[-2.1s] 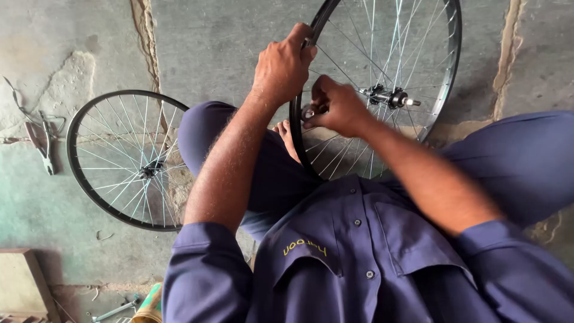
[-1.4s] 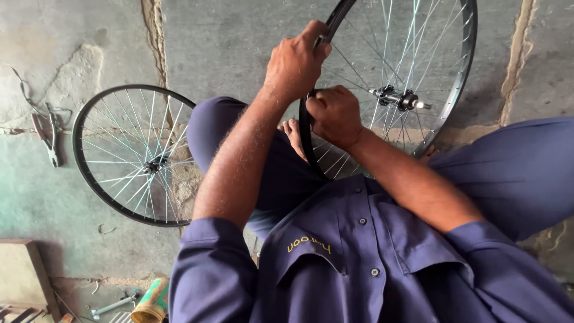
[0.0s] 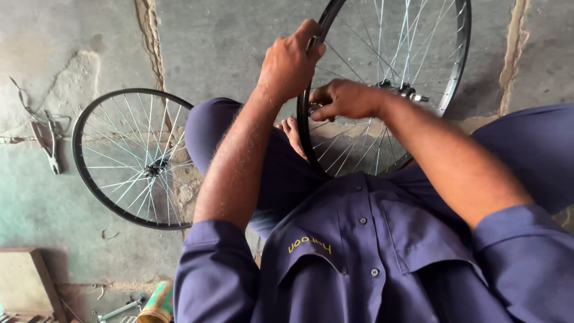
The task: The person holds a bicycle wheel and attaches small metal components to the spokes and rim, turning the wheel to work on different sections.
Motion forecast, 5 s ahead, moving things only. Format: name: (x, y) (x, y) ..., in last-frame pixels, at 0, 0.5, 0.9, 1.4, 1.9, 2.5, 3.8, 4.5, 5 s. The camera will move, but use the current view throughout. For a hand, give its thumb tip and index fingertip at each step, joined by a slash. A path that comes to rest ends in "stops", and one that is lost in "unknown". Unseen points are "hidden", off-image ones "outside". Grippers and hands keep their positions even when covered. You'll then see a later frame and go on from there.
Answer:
black-rimmed spoked bicycle wheel: (392, 90) (391, 91) (387, 91) (388, 91) (373, 52) (336, 2) (341, 20) (348, 9) (354, 33)
small round metal spoke wrench: (314, 109) (318, 129) (314, 99) (344, 81) (386, 56) outside hidden hidden hidden
left hand: (322, 46)/(315, 32) (324, 47)/(316, 21) (319, 45)/(313, 23) (318, 49)/(309, 26) (376, 48)/(346, 35) outside outside outside (318, 23)/(321, 27)
right hand: (314, 121)/(309, 109) (320, 133)/(318, 129) (318, 98)/(315, 89) (310, 107)/(312, 94) (400, 60)/(390, 52) outside (340, 61)/(333, 46) outside (380, 10)/(379, 25)

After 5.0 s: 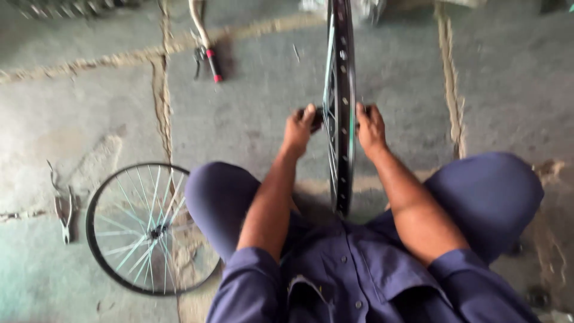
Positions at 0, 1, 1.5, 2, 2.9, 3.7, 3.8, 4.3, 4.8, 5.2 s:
black-rimmed spoked bicycle wheel: (339, 115) (347, 106) (348, 106) (347, 106) (347, 104) (231, 91) (235, 87) (144, 172) (152, 137) (152, 137)
left hand: (311, 106)/(314, 108) (318, 96)/(317, 110) (318, 96)/(317, 109) (318, 96)/(316, 108) (321, 89)/(311, 98) (172, 106)/(169, 111) (161, 123)/(162, 128) (167, 186)/(172, 186) (228, 201)/(215, 225) (244, 127)/(241, 124)
right hand: (358, 101)/(358, 111) (363, 98)/(362, 105) (365, 101)/(361, 105) (364, 99)/(361, 105) (365, 96)/(361, 105) (352, 149)/(348, 145) (351, 159)/(347, 156) (347, 183)/(343, 181) (373, 160)/(369, 156) (537, 191)/(533, 181)

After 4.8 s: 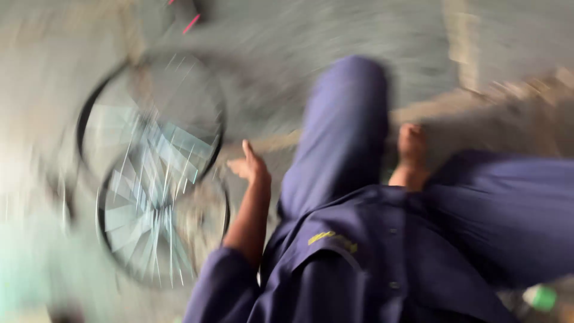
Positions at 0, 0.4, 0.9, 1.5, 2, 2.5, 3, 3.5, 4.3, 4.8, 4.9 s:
black-rimmed spoked bicycle wheel: hidden outside outside outside outside outside outside outside (539, 56) (511, 54) (517, 62)
left hand: (243, 138)/(225, 160) (286, 49)/(283, 44) (430, 151)/(445, 138) (427, 147)/(430, 138) (521, 185)/(536, 173) (253, 72)/(250, 59) (254, 178)/(254, 176) (255, 155)/(254, 154) (390, 64)/outside (447, 84)/(477, 3) (451, 99)/(483, 20)
right hand: (431, 122)/(426, 116) outside outside outside outside outside outside outside (505, 37)/(505, 36) (516, 66)/(516, 69) (516, 63)/(511, 70)

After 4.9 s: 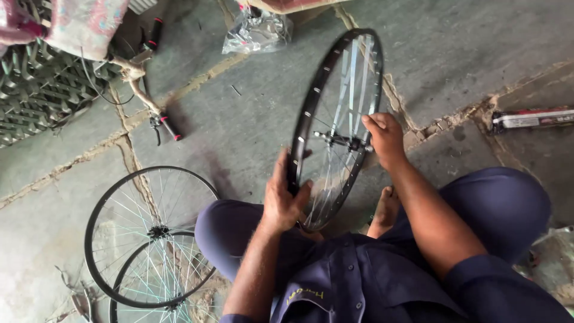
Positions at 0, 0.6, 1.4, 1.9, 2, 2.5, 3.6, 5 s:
black-rimmed spoked bicycle wheel: (338, 140) (354, 145) (350, 139) (350, 138) (349, 144) (357, 147) (354, 137) (359, 144)
left hand: (310, 186)/(290, 145) (329, 213)/(313, 180) (334, 200)/(321, 153) (332, 203)/(317, 162) (336, 204)/(321, 158) (335, 227)/(326, 186) (338, 188)/(324, 144) (343, 220)/(333, 176)
right hand: (366, 119)/(369, 123) (370, 126)/(366, 123) (374, 113)/(373, 117) (375, 112)/(369, 116) (377, 110)/(374, 113) (376, 115)/(373, 116) (384, 108)/(381, 107) (390, 105)/(376, 120)

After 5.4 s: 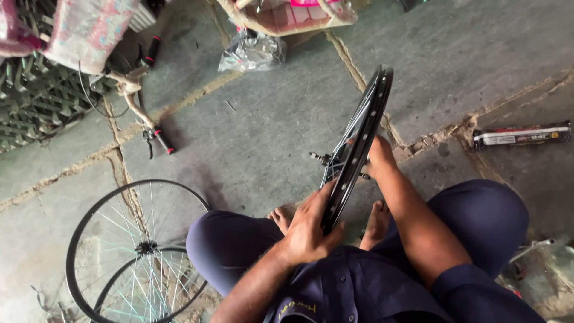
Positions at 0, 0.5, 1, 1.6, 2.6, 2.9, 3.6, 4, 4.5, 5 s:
black-rimmed spoked bicycle wheel: (350, 160) (351, 156) (340, 163) (317, 184) (315, 181) (315, 181) (320, 182) stops
small round metal spoke wrench: hidden hidden hidden (342, 159) (274, 200) (274, 201) (268, 210) stops
left hand: (339, 227)/(331, 180) (338, 216)/(329, 171) (319, 204)/(300, 166) (261, 164)/(250, 162) (254, 168)/(248, 171) (255, 168)/(249, 170) (258, 170)/(250, 171) stops
right hand: (366, 128)/(357, 133) (383, 120)/(372, 127) (357, 129)/(353, 136) (334, 137)/(334, 139) (274, 212)/(273, 200) (273, 212)/(272, 201) (268, 219)/(266, 200) (270, 223)/(266, 205) (271, 216)/(275, 205) (270, 222)/(268, 203)

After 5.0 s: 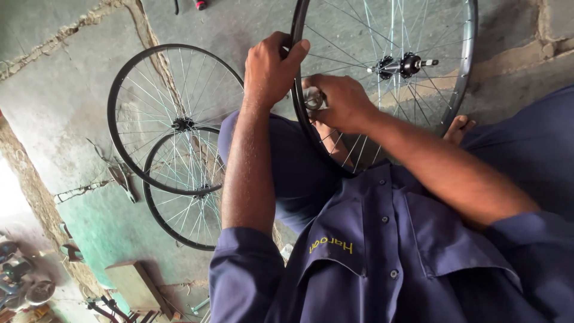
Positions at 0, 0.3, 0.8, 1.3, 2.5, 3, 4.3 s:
small round metal spoke wrench: (312, 98) (315, 101) (310, 96) (314, 116) (321, 109) stops
left hand: (305, 42)/(290, 42) (305, 43)/(291, 42) (305, 43)/(290, 41) (305, 33)/(287, 25) (311, 50)/(295, 12) (310, 51)/(295, 12) (311, 47)/(286, 10)
right hand: (313, 115)/(311, 90) (313, 112)/(315, 89) (314, 112)/(310, 92) (313, 126)/(311, 111) (319, 120)/(314, 105) (319, 123)/(320, 103) (321, 117)/(320, 106)

